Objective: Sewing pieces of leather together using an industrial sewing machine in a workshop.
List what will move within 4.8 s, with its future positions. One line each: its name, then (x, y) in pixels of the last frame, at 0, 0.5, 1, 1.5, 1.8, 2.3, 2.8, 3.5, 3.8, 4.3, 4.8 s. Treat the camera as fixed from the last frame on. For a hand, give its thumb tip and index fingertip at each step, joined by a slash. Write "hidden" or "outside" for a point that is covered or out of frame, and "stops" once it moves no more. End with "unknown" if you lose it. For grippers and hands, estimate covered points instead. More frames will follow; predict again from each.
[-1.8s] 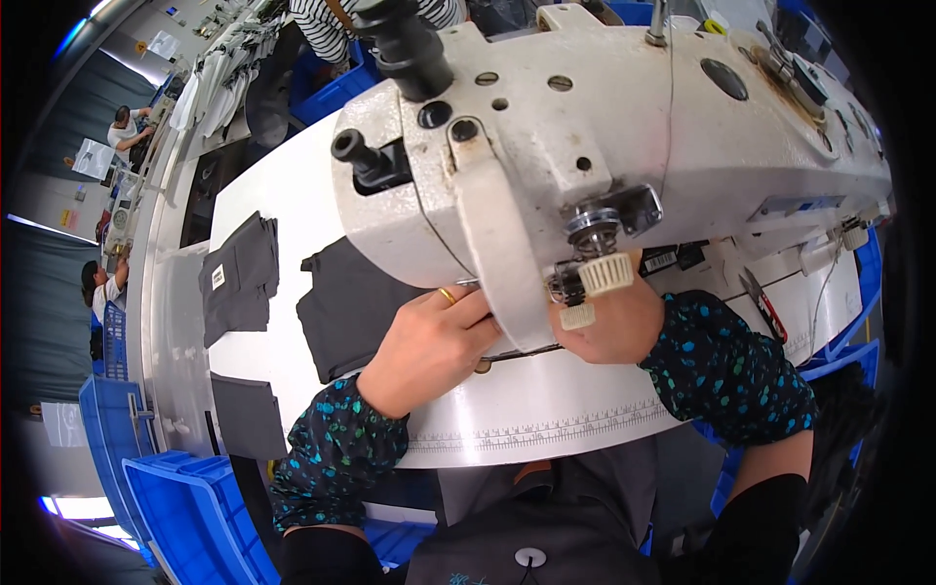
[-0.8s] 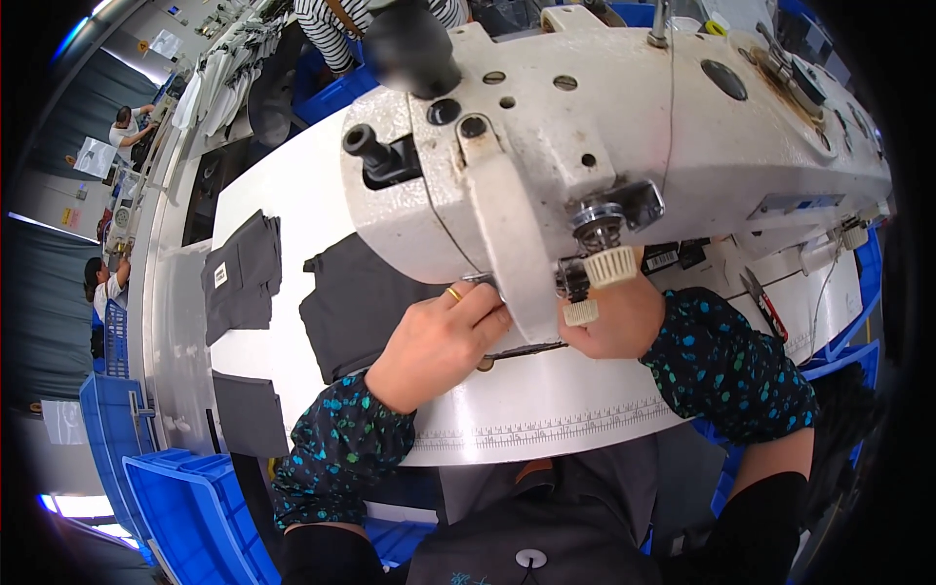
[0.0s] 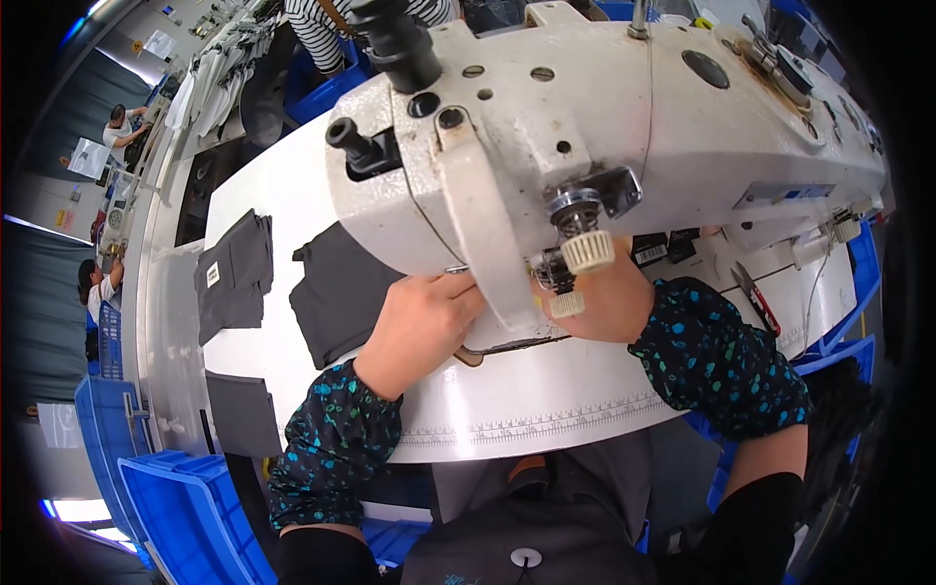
dark gray sewn pouch: (358, 290) (357, 287) (353, 278) (346, 257) (402, 310) (437, 356) (449, 411) (460, 412) (464, 415) (452, 419) (446, 358)
left hand: (461, 311)/(485, 290) (466, 308)/(491, 285) (459, 286)/(481, 271) (424, 277)/(425, 272) (429, 363)/(404, 365) (343, 379)/(358, 354) (448, 353)/(433, 342) (434, 344)/(430, 347) (439, 350)/(437, 349) (459, 344)/(459, 347) (484, 289)/(477, 272)
right hand: (548, 297)/(558, 293) (557, 294)/(564, 292) (558, 291)/(565, 290) (545, 291)/(557, 282) (468, 402)/(471, 357) (531, 407)/(487, 370) (492, 462)/(494, 392) (509, 382)/(521, 374) (515, 381)/(523, 377) (536, 406)/(504, 398) (523, 366)/(513, 348)

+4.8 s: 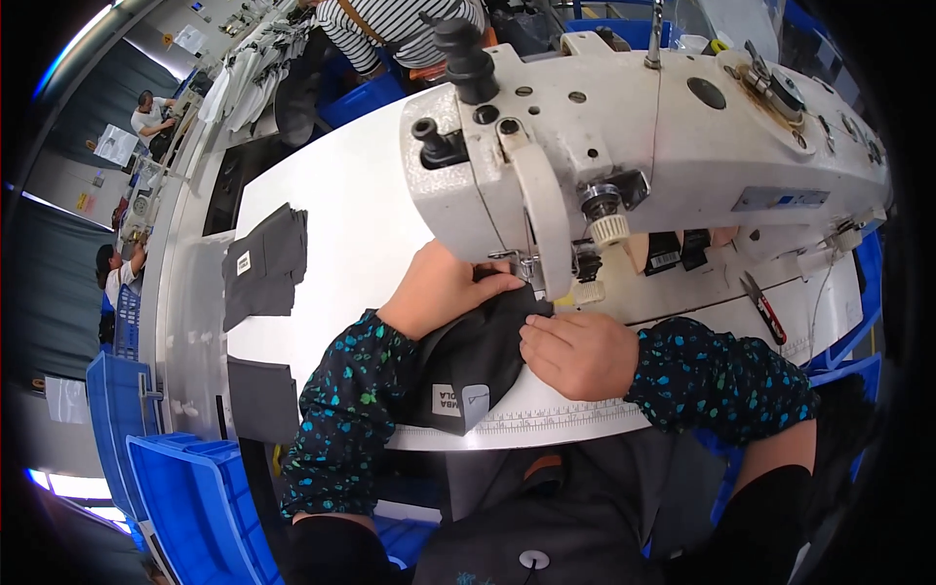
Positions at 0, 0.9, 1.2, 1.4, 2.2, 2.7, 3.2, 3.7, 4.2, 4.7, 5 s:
dark gray sewn pouch: (468, 355) (462, 339) (432, 309) (411, 291) (421, 299) (392, 264) (421, 269) (379, 234) (428, 274) (449, 332) (448, 352)
left hand: (509, 289)/(503, 273) (496, 263)/(498, 237) (518, 363)/(519, 321) (515, 307)/(522, 287) (512, 324)/(528, 295) (503, 273)/(496, 273) (358, 217)/(344, 209) (372, 297)/(357, 299) (475, 322)/(463, 309) (453, 374)/(447, 373) (395, 363)/(391, 366)
right hand: (542, 364)/(534, 346) (546, 335)/(539, 325) (550, 334)/(540, 319) (552, 330)/(543, 312) (548, 360)/(548, 343) (544, 322)/(547, 317) (551, 323)/(554, 320) (550, 313)/(543, 296) (552, 312)/(547, 294) (496, 400)/(495, 370) (512, 404)/(527, 380)

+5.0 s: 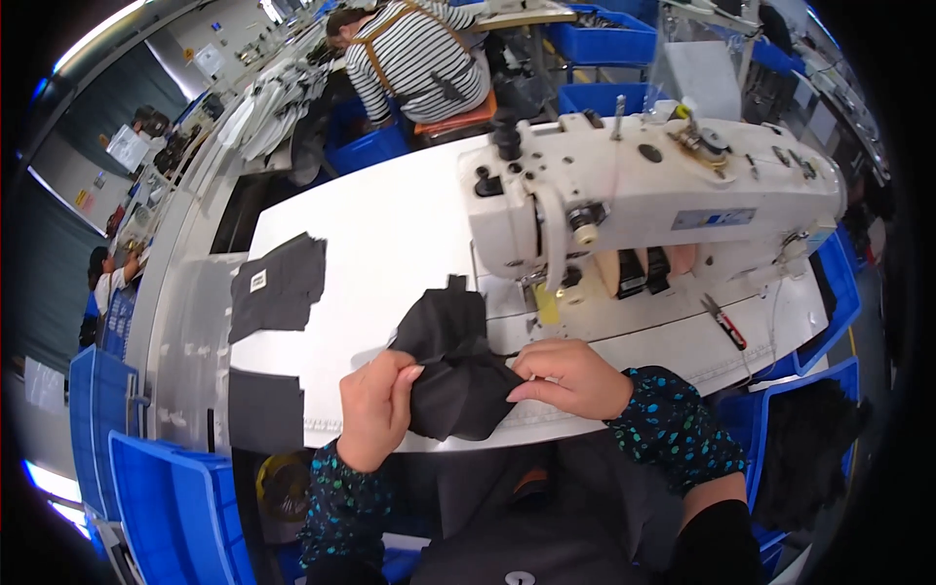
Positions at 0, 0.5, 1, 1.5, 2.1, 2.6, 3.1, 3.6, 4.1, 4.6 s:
dark gray sewn pouch: (453, 366) (462, 359) (476, 360) (484, 354) (487, 355) (401, 376) (455, 354) (462, 357) (460, 348) (423, 313)
left hand: (414, 364)/(410, 367) (449, 373)/(442, 374) (461, 374)/(453, 370) (467, 366)/(462, 369) (475, 366)/(462, 367) (374, 405)/(354, 406) (501, 319)/(493, 305) (500, 301)/(507, 279) (499, 296)/(506, 285) (518, 344)/(520, 320)
right hand: (511, 403)/(524, 383) (505, 415)/(511, 385) (519, 387)/(523, 374) (532, 373)/(527, 334) (539, 373)/(527, 314) (477, 455)/(437, 440) (532, 379)/(528, 367) (540, 375)/(533, 364) (540, 362)/(539, 355) (541, 350)/(532, 338)

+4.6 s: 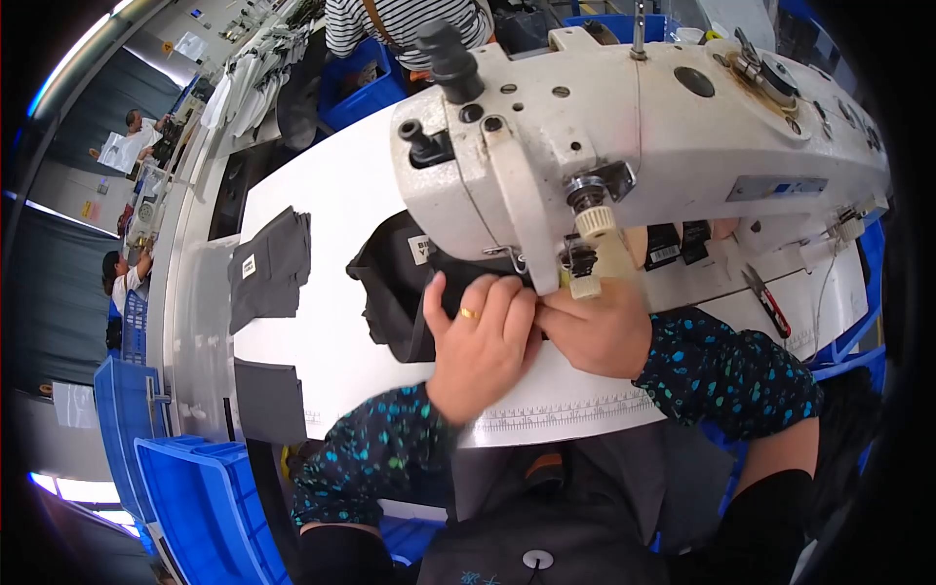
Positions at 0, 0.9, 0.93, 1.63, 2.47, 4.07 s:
dark gray sewn pouch: (417, 290) (421, 285) (420, 281) (396, 248) (425, 361) (561, 367)
left hand: (526, 323)/(527, 296) (509, 320)/(532, 287) (508, 317)/(532, 285) (498, 268)/(495, 273) (312, 372)/(288, 337) (449, 332)/(436, 341)
right hand: (554, 329)/(543, 317) (554, 349)/(547, 330) (553, 347)/(546, 327) (554, 323)/(555, 317) (542, 349)/(545, 332) (685, 354)/(699, 362)

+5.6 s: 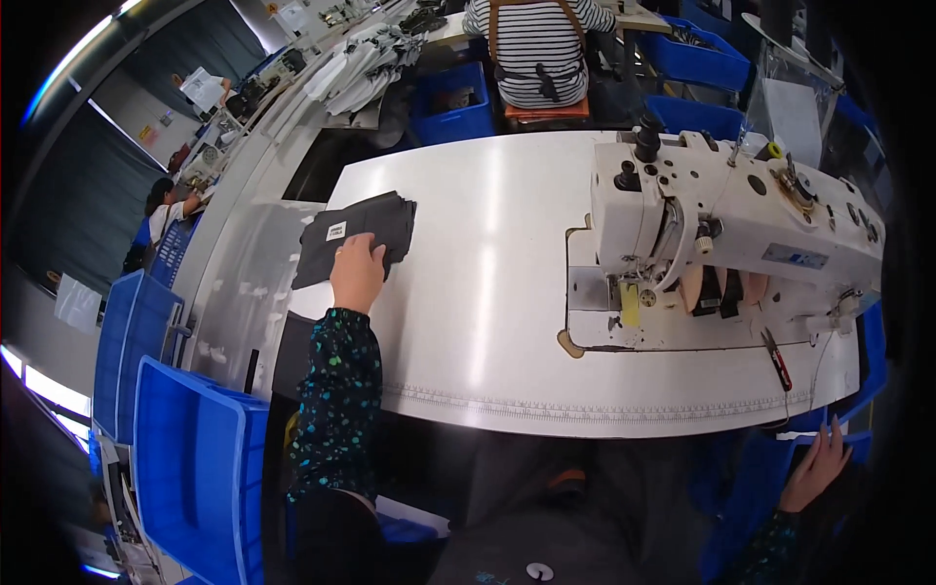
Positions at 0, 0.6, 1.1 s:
dark gray panel with white label: (351, 234) (416, 269) (518, 342)
left hand: (384, 253)/(375, 242) (444, 298)/(437, 304) (360, 328)/(353, 312)
right hand: (821, 444)/(829, 430) (602, 389)/(603, 349) (599, 371)/(596, 348)

